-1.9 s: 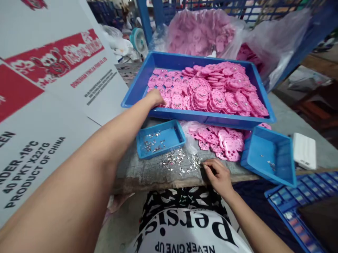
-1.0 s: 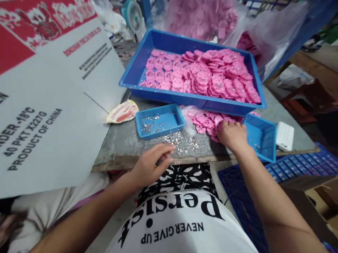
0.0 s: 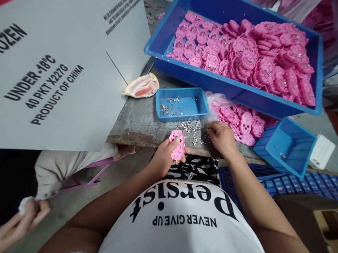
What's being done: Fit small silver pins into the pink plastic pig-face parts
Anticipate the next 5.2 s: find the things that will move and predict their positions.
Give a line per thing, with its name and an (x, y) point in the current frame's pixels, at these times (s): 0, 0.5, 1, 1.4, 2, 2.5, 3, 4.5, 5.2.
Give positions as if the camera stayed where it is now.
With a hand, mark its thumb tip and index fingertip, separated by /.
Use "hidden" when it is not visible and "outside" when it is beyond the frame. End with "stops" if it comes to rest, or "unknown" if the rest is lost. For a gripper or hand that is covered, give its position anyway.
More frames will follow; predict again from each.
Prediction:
pink plastic pig-face part: (177, 144) (176, 144) (179, 133) (177, 132) (187, 134) (187, 137) (190, 149) (187, 144) (188, 145)
left hand: (183, 136)/(182, 143) (180, 135)/(180, 143) (192, 139)/(187, 137) (191, 139)/(185, 135) (190, 144)/(186, 133) (185, 124)/(195, 136) (195, 146)/(191, 153) (186, 127)/(197, 144) (186, 128)/(197, 146)
right hand: (208, 128)/(205, 129) (203, 126)/(202, 129) (192, 138)/(191, 141) (193, 141)/(189, 140) (193, 141)/(195, 145) (200, 136)/(201, 142) (198, 143)/(201, 149) (192, 144)/(194, 150) (190, 145)/(194, 151)

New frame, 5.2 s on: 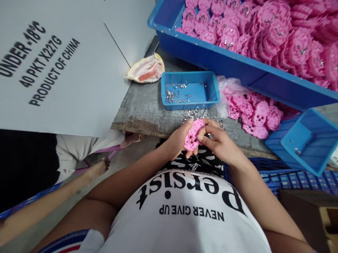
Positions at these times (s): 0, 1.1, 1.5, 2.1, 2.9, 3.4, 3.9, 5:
pink plastic pig-face part: (194, 134) (191, 128) (190, 127) (192, 129) (192, 130) (192, 129) (192, 130) (201, 131)
left hand: (194, 116)/(204, 136) (197, 136)/(197, 127) (199, 131)/(195, 124) (201, 132)/(197, 129) (202, 132)/(197, 129) (203, 133)/(197, 131) (202, 133)/(198, 130) (213, 137)/(205, 133)
right hand: (197, 135)/(200, 141) (227, 125)/(227, 124) (228, 130)/(228, 129) (218, 132)/(216, 133) (213, 146)/(215, 146) (214, 147)/(215, 149) (215, 148)/(216, 148) (210, 139)/(212, 140)

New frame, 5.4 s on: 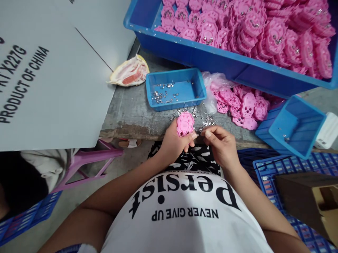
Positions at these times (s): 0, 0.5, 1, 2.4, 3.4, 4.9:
pink plastic pig-face part: (185, 125) (186, 125) (186, 129) (175, 127) (170, 126) (163, 124)
left hand: (199, 134)/(191, 127) (188, 122)/(192, 121) (195, 141)/(190, 120) (181, 132)/(178, 117) (176, 128)/(175, 122) (170, 125)/(167, 119)
right hand: (204, 132)/(204, 135) (200, 132)/(202, 137) (195, 131)/(197, 137) (203, 130)/(204, 131) (207, 118)/(205, 117) (199, 109)/(196, 110)

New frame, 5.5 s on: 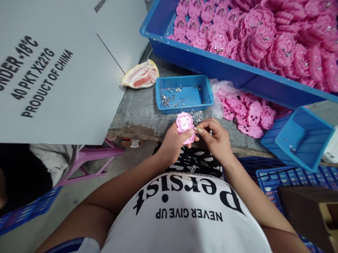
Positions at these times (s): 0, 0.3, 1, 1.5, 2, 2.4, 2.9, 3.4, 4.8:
pink plastic pig-face part: (185, 126) (184, 128) (185, 128) (182, 128) (184, 129) (189, 132) (189, 134) (175, 129) (165, 124)
left hand: (198, 130)/(192, 126) (198, 133)/(191, 128) (199, 134)/(192, 127) (197, 135)/(188, 129) (186, 120)/(190, 124) (177, 116)/(195, 121) (180, 114)/(201, 123) (164, 113)/(180, 123) (158, 112)/(170, 119)
right hand: (198, 129)/(197, 133) (196, 132)/(192, 132) (198, 130)/(200, 134) (195, 135)/(195, 136) (196, 131)/(200, 136) (194, 135)/(195, 139) (192, 136)/(195, 141) (216, 117)/(215, 120) (207, 127)/(199, 127)

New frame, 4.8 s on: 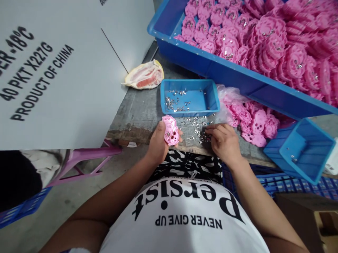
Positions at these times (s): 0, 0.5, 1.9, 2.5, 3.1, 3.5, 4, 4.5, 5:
pink plastic pig-face part: (171, 130) (169, 131) (158, 122) (174, 129) (183, 129) (183, 129) (189, 136) (189, 138) (179, 135)
left hand: (164, 118)/(175, 124) (163, 118)/(174, 125) (170, 120)/(162, 117) (186, 132)/(179, 126) (195, 139)/(187, 128) (197, 136)/(187, 128) (180, 124)/(193, 129) (179, 126)/(196, 131) (189, 140)/(182, 129)
right hand: (212, 133)/(203, 133) (213, 128)/(204, 127) (187, 123)/(186, 127) (195, 129)/(197, 133) (194, 137)/(197, 139) (198, 136)/(199, 141) (195, 138)/(195, 144) (194, 139)/(195, 146) (197, 131)/(194, 131)

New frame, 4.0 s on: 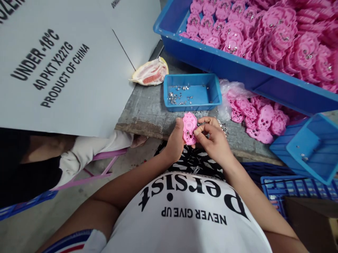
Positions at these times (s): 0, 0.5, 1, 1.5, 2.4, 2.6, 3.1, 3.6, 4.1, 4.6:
pink plastic pig-face part: (190, 129) (190, 130) (181, 128) (164, 121) (166, 121) (166, 121) (164, 120) (170, 101) (170, 113) (187, 124)
left hand: (181, 115)/(194, 122) (180, 116)/(198, 124) (190, 133)/(184, 123) (173, 126)/(167, 117) (175, 126)/(169, 117) (175, 126)/(170, 117) (173, 124)/(168, 116) (179, 109)/(175, 98) (181, 118)/(177, 110) (200, 128)/(193, 124)
right hand: (196, 131)/(196, 137) (195, 132)/(196, 139) (199, 125)/(196, 125) (196, 120)/(188, 116) (203, 120)/(194, 117) (204, 120)/(196, 115) (213, 119)/(204, 117) (201, 115)/(200, 115) (202, 116)/(200, 119) (198, 127)/(196, 131)

